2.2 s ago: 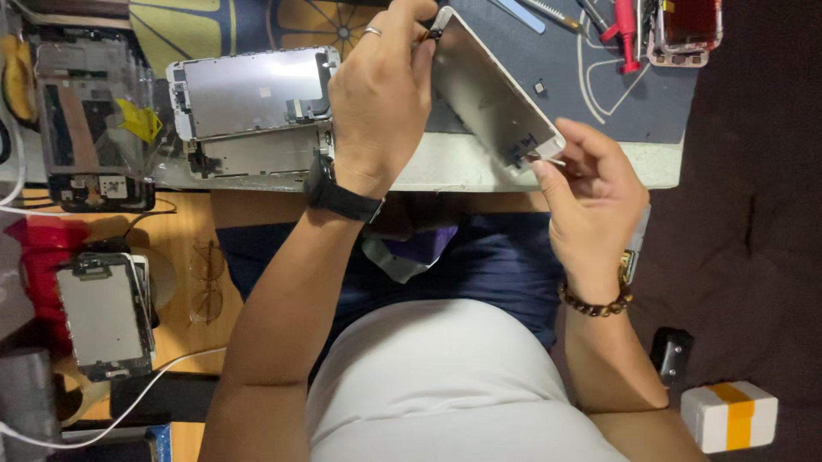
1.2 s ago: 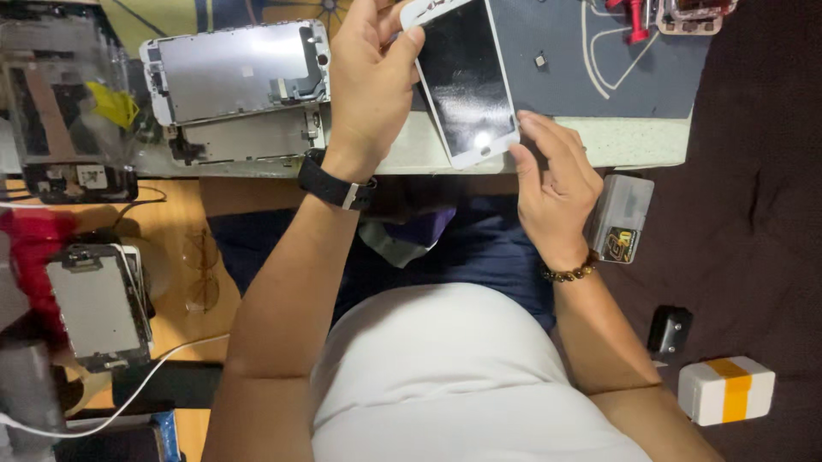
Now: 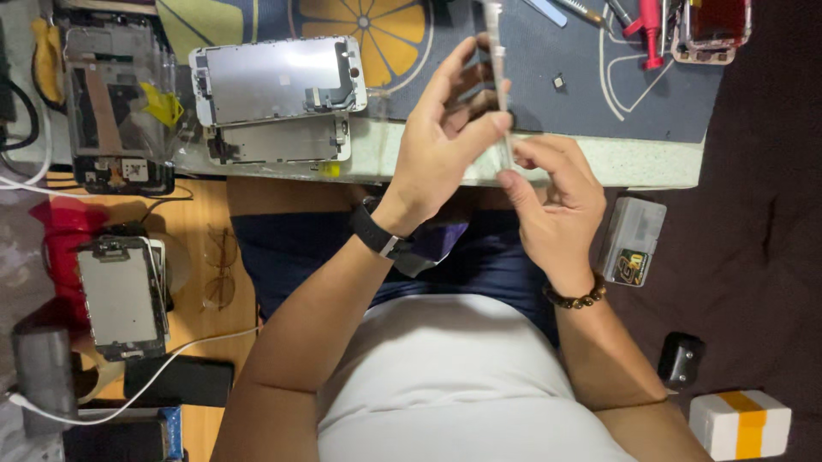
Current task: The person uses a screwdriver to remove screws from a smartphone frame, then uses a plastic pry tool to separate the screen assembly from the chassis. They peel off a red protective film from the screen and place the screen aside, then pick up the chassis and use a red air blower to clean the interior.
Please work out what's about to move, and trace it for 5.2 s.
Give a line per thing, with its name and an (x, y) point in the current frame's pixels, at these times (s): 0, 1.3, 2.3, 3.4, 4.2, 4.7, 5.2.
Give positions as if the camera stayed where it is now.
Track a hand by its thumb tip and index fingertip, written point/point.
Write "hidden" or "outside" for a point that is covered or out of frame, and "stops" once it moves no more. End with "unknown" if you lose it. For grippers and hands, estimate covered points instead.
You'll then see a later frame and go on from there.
white cracked phone screen with blue writing and green sticker on its back: (498, 83) outside (93, 284) (108, 300) stops
white phone screen with shiny silver backplate: (277, 81) (277, 81) (277, 81) (296, 82) (490, 100) (491, 98) (497, 107)
left hand: (499, 117)/(471, 36) (30, 292)/(14, 278) (144, 277)/(59, 262) (294, 190)/(266, 162) (471, 177)/(459, 122) (473, 173)/(460, 117) (461, 117)/(459, 80)
right hand: (501, 168)/(517, 138) (506, 139)/(511, 134) (496, 129)/(502, 124) (352, 138)/(354, 32) (491, 171)/(551, 115) (500, 174)/(558, 117) (550, 153)/(559, 117)

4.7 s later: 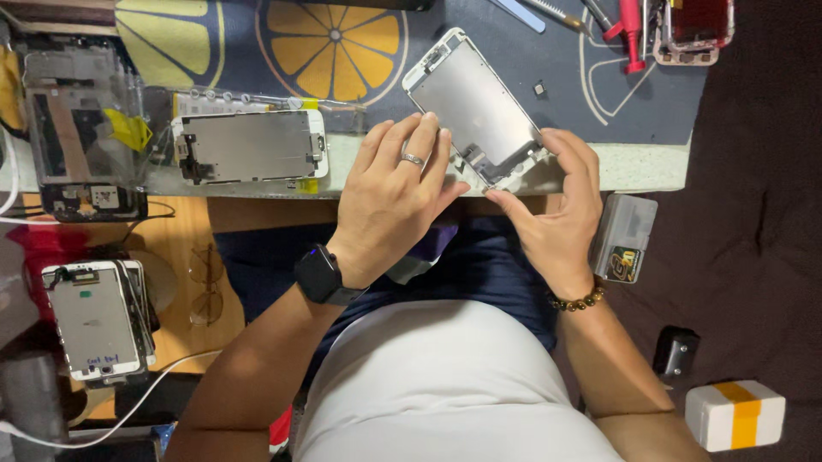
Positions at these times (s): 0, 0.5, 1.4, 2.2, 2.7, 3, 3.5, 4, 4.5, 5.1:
white phone screen with shiny silver backplate: (475, 108) (481, 118) (481, 121) (492, 115) (475, 118) (479, 127) (484, 127) (484, 121) (487, 130) (484, 132)
red precision screwdriver: (631, 28) (631, 28) (631, 28) (631, 28) (631, 28) (647, 50) (643, 80) (638, 114) (595, 67) (564, 85)
left hand: (458, 187)/(442, 132) (441, 133)/(437, 97) (450, 111)/(433, 66) (477, 146)/(487, 92) (478, 150)/(480, 101) (481, 144)/(465, 100) (473, 122)/(451, 92) (462, 117)/(440, 83) (466, 125)/(442, 91) (471, 124)/(440, 105)
right hand: (486, 187)/(542, 129) (537, 165)/(542, 131) (537, 145)/(552, 135) (499, 136)/(546, 112) unknown

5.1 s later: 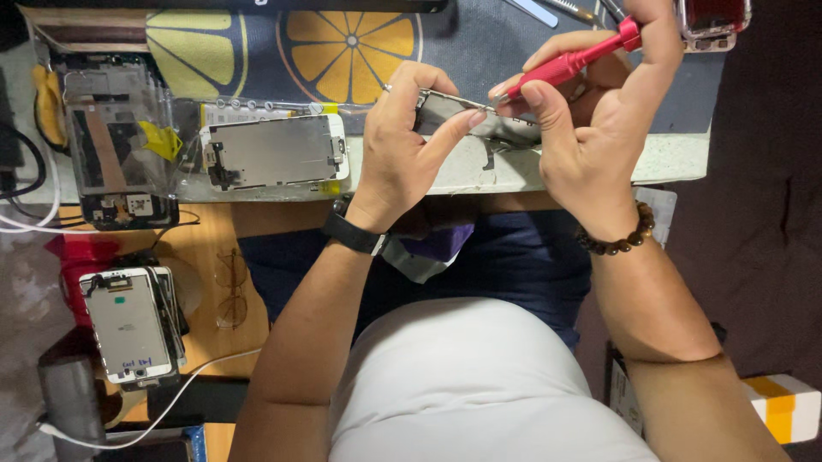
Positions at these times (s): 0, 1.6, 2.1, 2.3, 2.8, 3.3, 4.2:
white phone screen with shiny silver backplate: (491, 123) (493, 105) (488, 95) (486, 103) (488, 89) (511, 102) (525, 96)
red precision screwdriver: (565, 67) hidden (636, 27) stops
left hand: (477, 113)/(447, 96) (434, 100)/(429, 54) (423, 92)/(418, 46) (423, 86)/(412, 38) (413, 90)/(426, 42) (437, 89)/(443, 51) (453, 106)/(454, 54)
right hand: (529, 83)/(624, 17) (654, 35)/(645, 28) (562, 119)/(573, 85) (509, 156)/(524, 103) (516, 160)/(541, 110) (564, 144)/(553, 131) (624, 88)/(553, 105)

